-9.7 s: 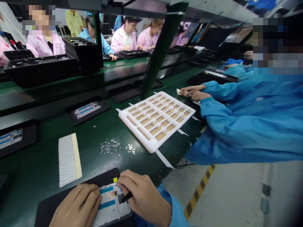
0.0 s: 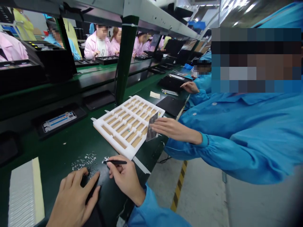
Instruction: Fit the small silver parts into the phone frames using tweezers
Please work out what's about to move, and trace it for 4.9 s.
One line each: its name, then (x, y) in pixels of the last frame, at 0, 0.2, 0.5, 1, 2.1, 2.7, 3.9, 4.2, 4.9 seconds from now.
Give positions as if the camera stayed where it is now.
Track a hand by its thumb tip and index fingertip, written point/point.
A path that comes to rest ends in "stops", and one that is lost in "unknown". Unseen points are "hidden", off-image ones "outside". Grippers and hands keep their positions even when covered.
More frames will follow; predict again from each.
black tweezers: (115, 162) (114, 161) (112, 163) (110, 166) (112, 162) (110, 160) (116, 168) stops
left hand: (93, 185)/(98, 174) (93, 185)/(98, 173) (93, 185)/(97, 172) (94, 184)/(91, 167) (93, 183)/(91, 167) (93, 182)/(95, 167) stops
right hand: (107, 162)/(107, 161) (106, 162)/(105, 160) (104, 163)/(102, 161) (103, 166)/(101, 164) (101, 163)/(102, 163) (100, 162)/(101, 164) (110, 168)/(107, 166) (108, 168)/(105, 166) (108, 168)/(104, 166)

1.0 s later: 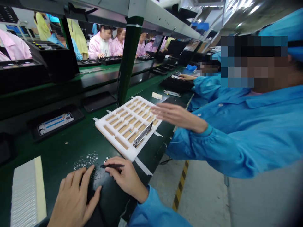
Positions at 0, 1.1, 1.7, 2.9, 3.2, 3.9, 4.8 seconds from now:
black tweezers: (113, 166) (114, 162) (112, 160) (119, 168) (118, 167) (117, 169) (123, 164)
right hand: (105, 166)/(103, 164) (104, 163)/(104, 163) (102, 162)/(104, 164) (113, 169)/(109, 166) (111, 168)/(108, 166) (110, 168)/(107, 167) (114, 165)/(112, 163)

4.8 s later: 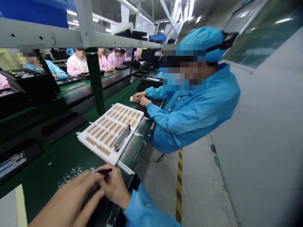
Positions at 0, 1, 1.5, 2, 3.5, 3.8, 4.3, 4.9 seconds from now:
black tweezers: (104, 172) (102, 173) (100, 173) (101, 181) (89, 214) (89, 218) (88, 223) outside
phone frame with blue strips: (122, 137) hidden hidden outside outside outside outside outside
right hand: (94, 174)/(94, 173) (93, 176)/(94, 175) (89, 178)/(92, 176) (87, 189)/(92, 188) (77, 221)/(75, 224) (77, 226)/(71, 226) outside outside

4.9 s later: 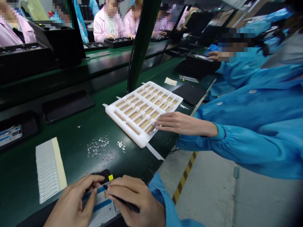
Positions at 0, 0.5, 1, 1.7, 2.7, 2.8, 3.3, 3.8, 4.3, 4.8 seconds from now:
black tweezers: (124, 202) (119, 200) (136, 179) hidden hidden hidden hidden (67, 161) (67, 161) (70, 163)
yellow backing sheet of silver strips: (51, 168) (51, 168) (48, 172) (20, 186) (35, 180) (36, 180) (17, 190) (36, 182) (24, 189) (26, 193)
left hand: (100, 187)/(104, 175) (89, 196)/(93, 185) (45, 171)/(62, 159) (28, 191)/(37, 183) (50, 163)/(53, 168) (50, 165)/(55, 169) (55, 173)/(63, 172) (42, 187)/(47, 179) (34, 179)/(38, 183) (18, 199)/(27, 196)
right hand: (111, 197)/(103, 195) (108, 194)/(102, 195) (126, 177)/(119, 184) (56, 173)/(51, 157) (62, 160)/(57, 159) (59, 161)/(57, 160) (68, 168)/(63, 170) (70, 163)/(62, 164) (71, 162)/(64, 161) (75, 162)/(68, 162)

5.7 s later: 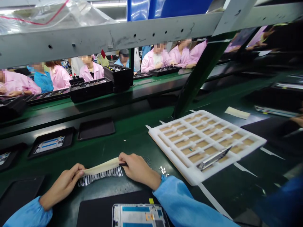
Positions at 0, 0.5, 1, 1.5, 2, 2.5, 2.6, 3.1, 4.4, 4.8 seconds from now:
yellow backing sheet of silver strips: (100, 172) (99, 172) (107, 172) (113, 171) (110, 170) (107, 172) (104, 173) (101, 172) (100, 169) (102, 169)
left hand: (84, 172)/(83, 176) (86, 180)/(90, 168) (98, 170)/(96, 175) (109, 176)/(109, 174) (111, 167)/(108, 168) (96, 177)/(100, 172) (91, 177)/(95, 173) (87, 172)/(90, 171) (80, 172)/(92, 167) (103, 181)/(106, 167)
right hand: (125, 166)/(120, 164) (124, 167)/(119, 165) (127, 169)/(122, 167) (126, 169)/(121, 169) (125, 166)/(121, 165) (127, 167)/(122, 167) (127, 167)/(122, 166) (125, 164)/(121, 163) (119, 163)/(113, 162) (122, 168)/(114, 161)

